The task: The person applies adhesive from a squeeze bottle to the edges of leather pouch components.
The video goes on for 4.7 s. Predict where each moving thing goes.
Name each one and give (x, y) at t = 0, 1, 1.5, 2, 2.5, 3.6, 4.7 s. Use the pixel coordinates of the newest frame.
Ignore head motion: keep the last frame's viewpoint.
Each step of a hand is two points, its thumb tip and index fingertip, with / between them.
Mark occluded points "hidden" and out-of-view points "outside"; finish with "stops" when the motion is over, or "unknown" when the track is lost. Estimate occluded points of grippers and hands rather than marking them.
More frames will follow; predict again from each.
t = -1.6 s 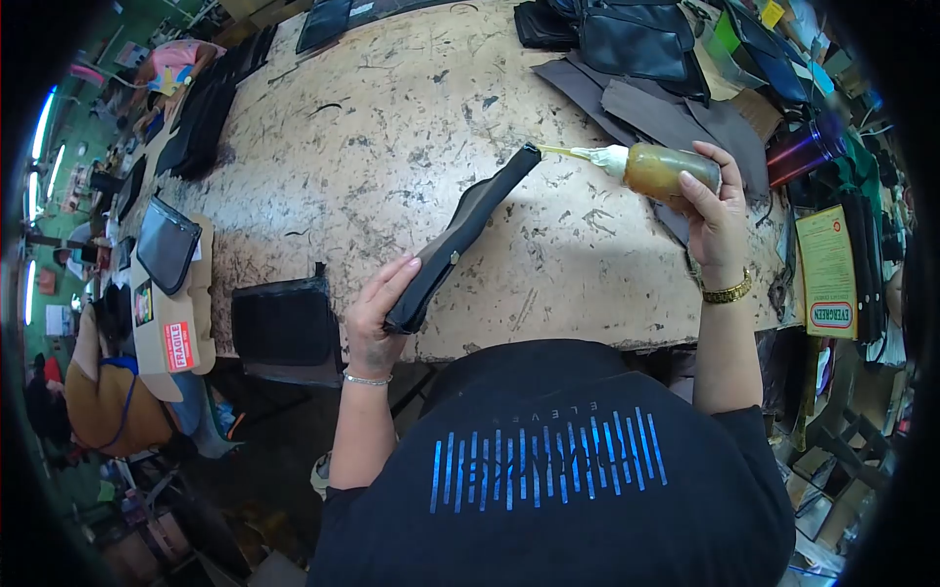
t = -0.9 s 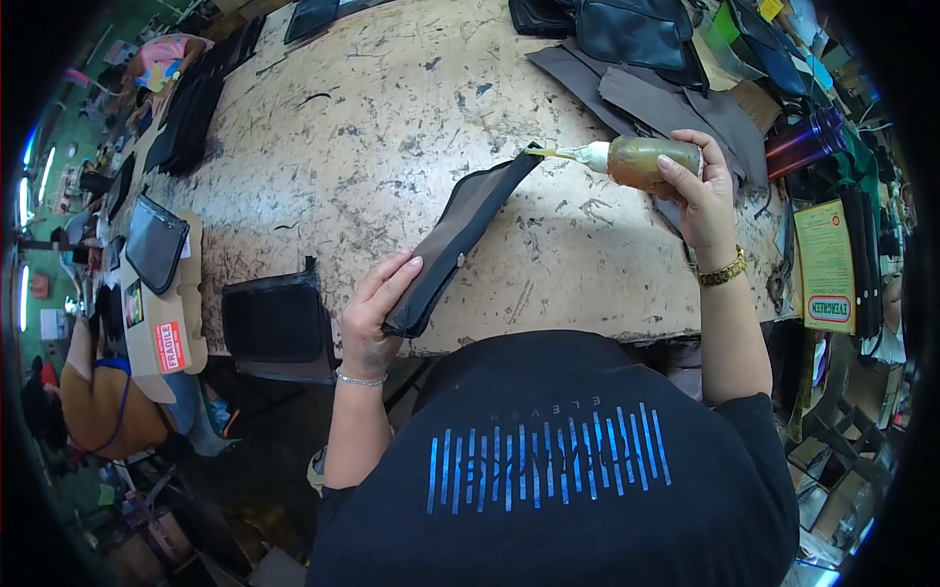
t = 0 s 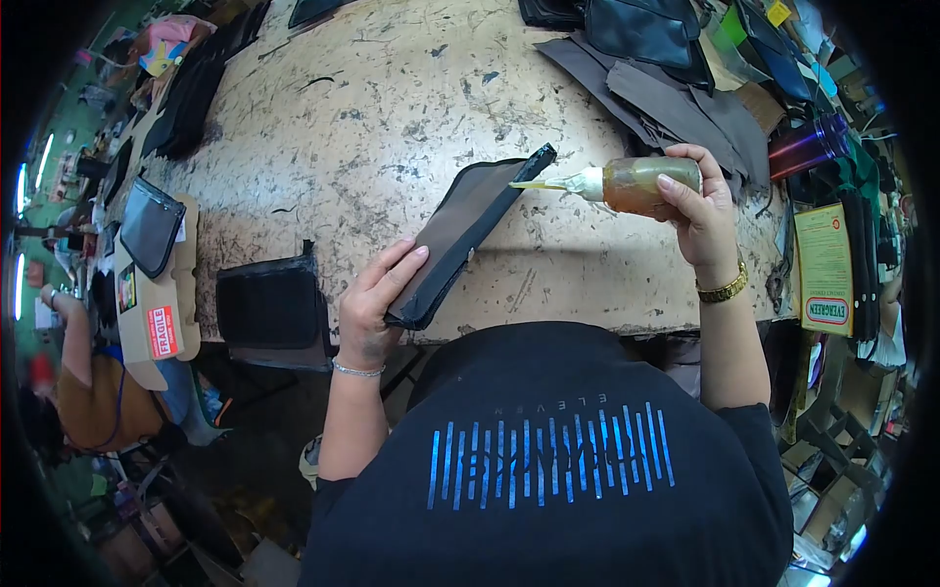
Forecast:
squeeze bottle of amber glue: (637, 185) (617, 226) (594, 262) (577, 292) (751, 192) (698, 166) (664, 209)
black leather zip pouch: (461, 238) (459, 237) (454, 243) (455, 244) (489, 190) (497, 208) (502, 213)
left hand: (417, 280)/(425, 249) (418, 284)/(426, 250) (415, 285)/(427, 253) (420, 286)/(425, 256) (420, 249)/(404, 217) (432, 263)/(402, 223) (442, 266)/(420, 227)
right hand: (665, 179)/(669, 152) (648, 217)/(651, 182) (626, 255)/(634, 212) (610, 289)/(615, 236) (800, 231)/(793, 187) (727, 176)/(740, 155) (698, 218)/(711, 185)

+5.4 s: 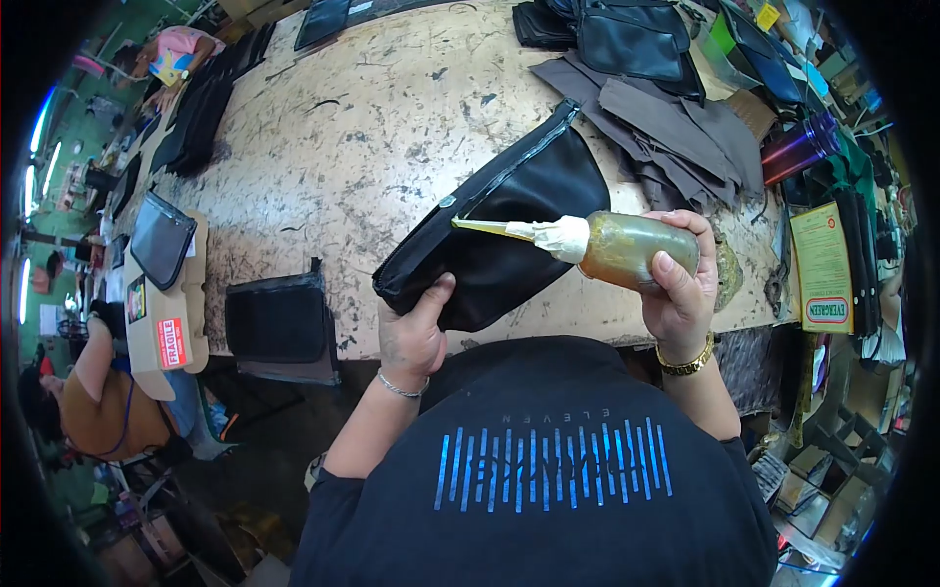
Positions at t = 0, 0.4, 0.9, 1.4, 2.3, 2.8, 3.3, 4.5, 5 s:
squeeze bottle of amber glue: (626, 249) (605, 268) (615, 258) (640, 262) (731, 106) (722, 104) (790, 144) (744, 190) (732, 186)
black leather zip pouch: (502, 227) (514, 226) (516, 215) (492, 200) (345, 225) (350, 224) (340, 205) (158, 374) (147, 361)
left hand: (449, 283)/(432, 252) (467, 279)/(455, 247) (470, 272)/(454, 241) (433, 246)/(429, 229) (311, 166)/(325, 157) (314, 168)/(333, 157) (299, 227)/(302, 192) (160, 361)/(177, 360) (145, 344)/(159, 352)
right hand: (661, 258)/(675, 216) (643, 278)/(654, 230) (659, 274)/(663, 221) (690, 282)/(686, 215) (805, 143)/(783, 32) (792, 139)/(778, 40) (825, 175)/(791, 131) (765, 208)/(744, 180) (751, 201)/(728, 176)

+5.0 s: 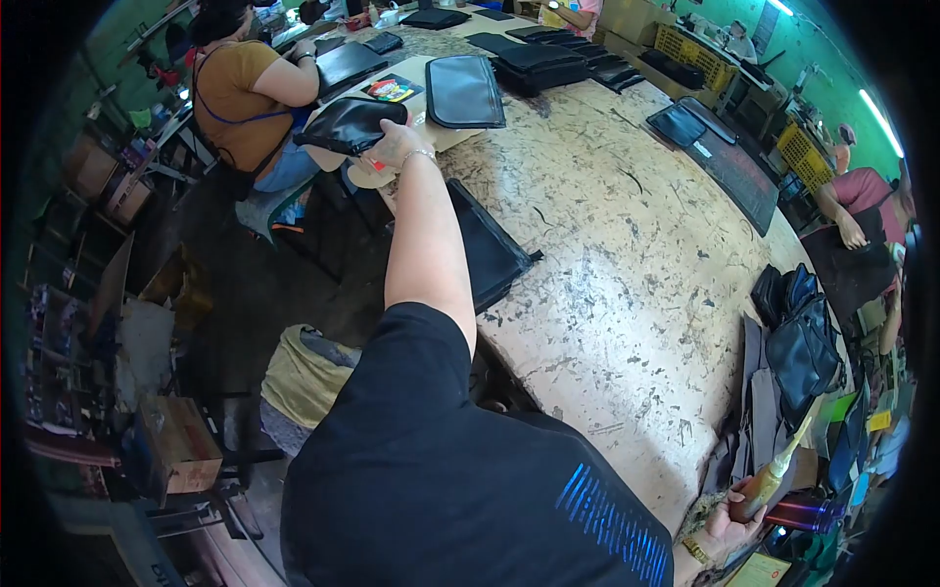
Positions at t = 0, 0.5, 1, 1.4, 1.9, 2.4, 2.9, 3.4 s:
squeeze bottle of amber glue: (761, 489) (751, 492) (748, 491) (749, 485) outside outside outside outside
black leather zip pouch: (802, 358) (802, 358) (802, 358) (802, 358) (802, 358) (802, 358) (804, 360) (645, 330)
left hand: (381, 120)/(375, 137) (405, 114)/(392, 142) (429, 124)/(380, 157) (535, 197)/(493, 186) (701, 403)/(706, 401) (792, 395)/(800, 382) (801, 348)/(797, 337) (590, 303)/(571, 277)
right hand: (762, 505)/(763, 482) (756, 509)/(758, 486) (752, 507)/(754, 484) (750, 507)/(755, 481) outside outside outside outside

